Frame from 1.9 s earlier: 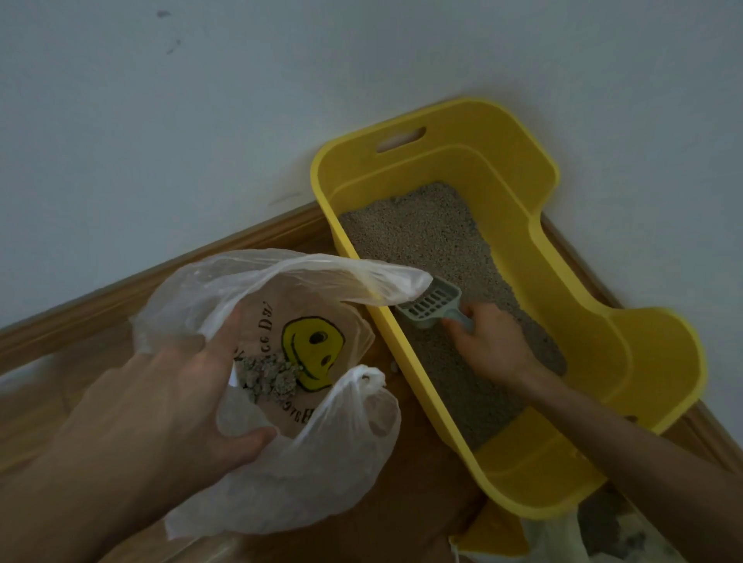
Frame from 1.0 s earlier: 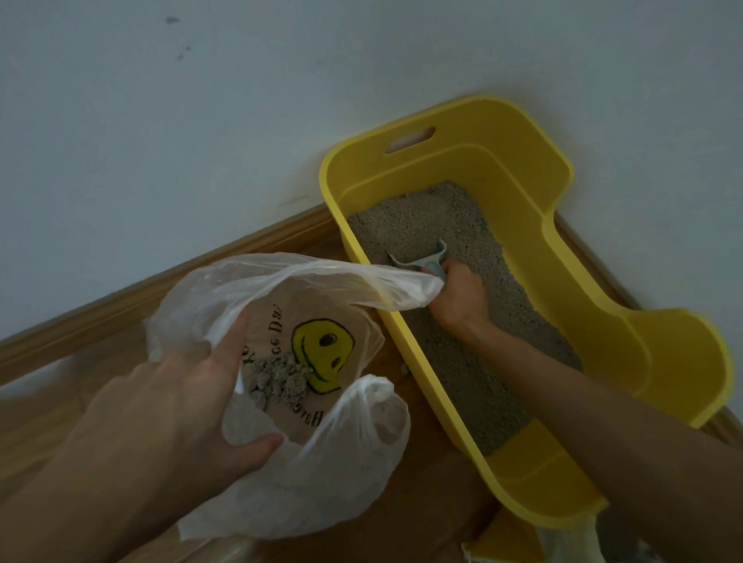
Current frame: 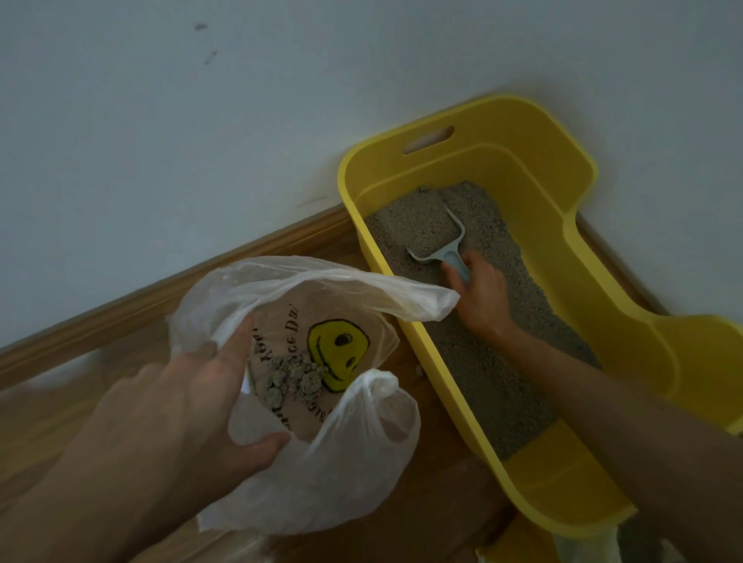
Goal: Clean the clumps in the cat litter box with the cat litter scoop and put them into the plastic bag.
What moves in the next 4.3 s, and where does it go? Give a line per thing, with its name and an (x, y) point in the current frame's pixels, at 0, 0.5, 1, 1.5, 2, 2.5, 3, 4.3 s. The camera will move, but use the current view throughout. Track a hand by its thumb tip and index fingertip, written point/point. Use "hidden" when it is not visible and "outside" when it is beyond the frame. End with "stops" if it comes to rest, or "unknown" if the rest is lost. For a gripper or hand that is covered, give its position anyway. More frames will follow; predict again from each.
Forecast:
light blue litter scoop: (442, 245) (443, 248) (448, 242) (465, 246) (538, 327) (512, 405) (417, 375) (409, 366)
white smiley-face plastic bag: (302, 391) (303, 391) (300, 392) (296, 395) (294, 394) (295, 392) (284, 397) (288, 391)
left hand: (291, 455)/(259, 294) (299, 452)/(271, 293) (300, 449)/(260, 287) (299, 448)/(266, 288) (299, 447)/(264, 284) (299, 452)/(268, 284) (298, 461)/(260, 293) (310, 437)/(269, 286)
right hand: (448, 262)/(455, 266) (458, 277)/(463, 284) (464, 278)/(468, 286) (483, 284)/(488, 290) (566, 386)/(562, 382) (587, 462)/(552, 436) (455, 418)/(455, 412) (466, 400)/(449, 362)

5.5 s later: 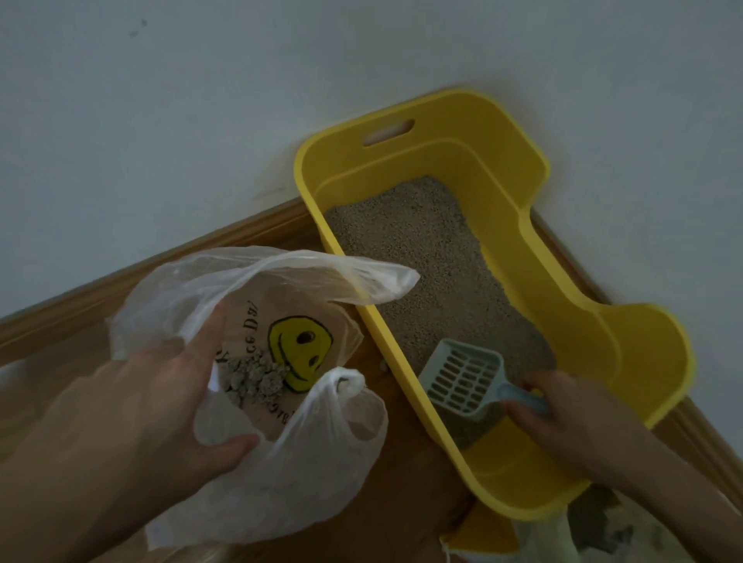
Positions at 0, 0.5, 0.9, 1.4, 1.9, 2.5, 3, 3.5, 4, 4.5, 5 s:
light blue litter scoop: (476, 383) (457, 371) (441, 351) (413, 310) (402, 278) (384, 260) (392, 263) (413, 277) (426, 286) (474, 325) (465, 394)
left hand: (261, 442)/(231, 285) (267, 437)/(235, 283) (272, 442)/(239, 289) (276, 449)/(246, 284) (275, 460)/(243, 281) (265, 459)/(225, 284) (259, 458)/(223, 286) (249, 439)/(219, 286) (260, 444)/(225, 283) (256, 431)/(228, 280) (257, 452)/(222, 279)
right hand: (499, 397)/(502, 393) (476, 389)/(476, 382) (454, 368)/(461, 364) (418, 321)/(430, 327) (395, 293)/(398, 305) (371, 286)/(379, 296) (380, 285)/(382, 295) (425, 312)/(427, 320) (441, 328)/(442, 335) (495, 373)/(499, 387) (535, 465)/(504, 432)

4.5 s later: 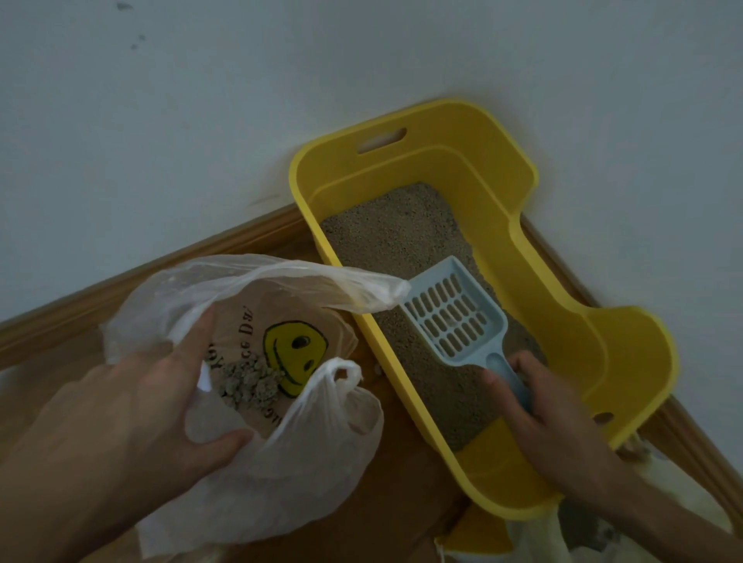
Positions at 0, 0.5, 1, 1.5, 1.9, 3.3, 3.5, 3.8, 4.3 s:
light blue litter scoop: (466, 329) (456, 397) (382, 384) (339, 329) (295, 336) (545, 306) (505, 301) (455, 282) (423, 227)
white smiley-face plastic bag: (253, 400) (251, 402) (234, 404) (212, 389) (216, 397) (239, 392) stops
left hand: (253, 436)/(224, 287) (253, 456)/(218, 286) (217, 478)/(187, 298) (213, 441)/(191, 283) (247, 440)/(213, 272) (271, 435)/(209, 285) (266, 443)/(210, 283) (265, 445)/(204, 292) (265, 449)/(220, 283)
right hand: (486, 376)/(490, 389) (523, 464)/(494, 433) (427, 437)/(436, 433) (367, 353)/(395, 362) (312, 351)/(330, 331) (571, 351)/(575, 356) (520, 334)/(532, 349) (468, 308)/(476, 323) (410, 241)/(406, 263)

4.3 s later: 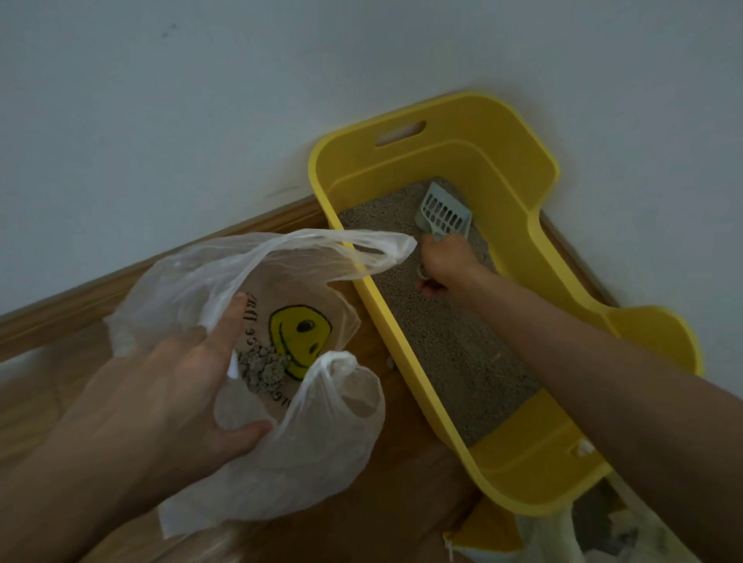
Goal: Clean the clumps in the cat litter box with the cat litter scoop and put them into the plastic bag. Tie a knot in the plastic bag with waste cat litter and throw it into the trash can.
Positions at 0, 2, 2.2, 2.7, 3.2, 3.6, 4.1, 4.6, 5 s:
white smiley-face plastic bag: (258, 377) (236, 400) (234, 392) (184, 415) (163, 442) (205, 423) (220, 392) (212, 391) (220, 398)
left hand: (283, 433)/(244, 268) (379, 274)/(370, 196) (363, 273)/(362, 251) outside (102, 283)/(167, 307) (229, 263)/(246, 286) (252, 253)/(246, 269) (268, 275)/(275, 249) (274, 274)/(285, 274)
right hand: (428, 235)/(423, 258) (304, 431)/(315, 419) (318, 412)/(304, 444) (304, 353)/(311, 443) (283, 208)/(276, 270) (247, 241)/(246, 237) (225, 219)/(232, 227) (199, 232)/(197, 256) (199, 257)/(203, 273)

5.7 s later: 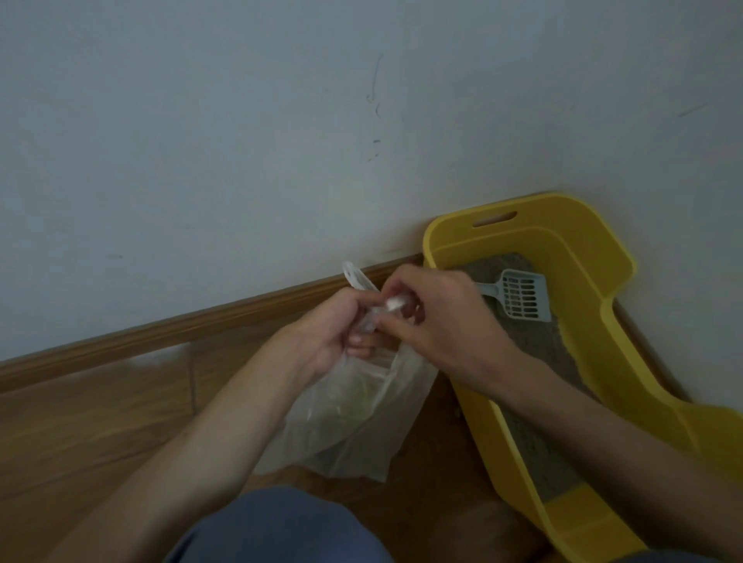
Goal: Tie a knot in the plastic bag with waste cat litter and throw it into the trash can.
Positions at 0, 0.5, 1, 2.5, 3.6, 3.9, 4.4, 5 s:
white smiley-face plastic bag: (347, 406) (341, 416) (341, 419) (300, 412) (347, 408) stops
left hand: (393, 303)/(396, 315) (402, 320)/(414, 333) (403, 359)/(415, 332) (234, 396)/(239, 379) (356, 307)/(351, 317) (362, 312)/(350, 312) (382, 326)/(361, 302) (377, 416)/(377, 332)
right hand: (371, 315)/(383, 299) (390, 369)/(383, 376) (392, 285)/(374, 311) (390, 280)/(395, 291) (375, 293)/(378, 325) (376, 305)/(362, 316) (357, 326)/(388, 340) (343, 330)/(376, 331)

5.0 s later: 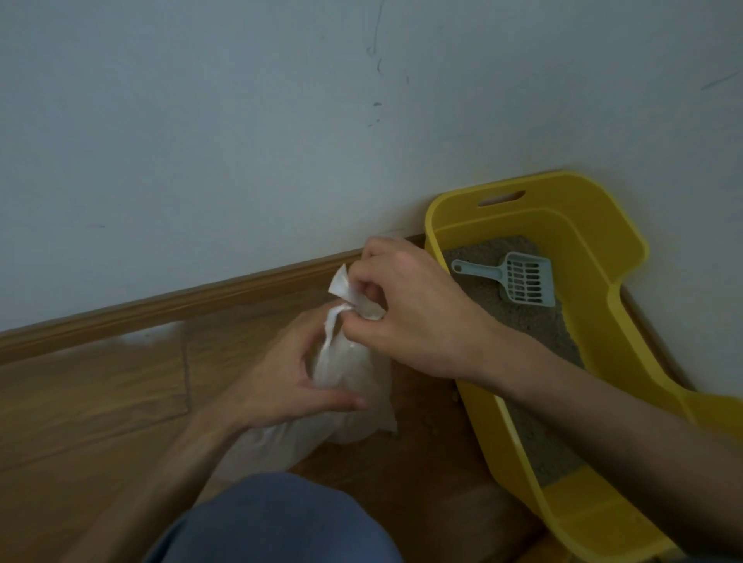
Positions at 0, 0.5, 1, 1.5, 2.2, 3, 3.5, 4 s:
white smiley-face plastic bag: (340, 389) (265, 344) hidden hidden hidden hidden hidden hidden
left hand: (374, 399)/(375, 311) (341, 422)/(302, 290) unknown
right hand: (339, 309)/(374, 309) (187, 179)/(273, 196) unknown

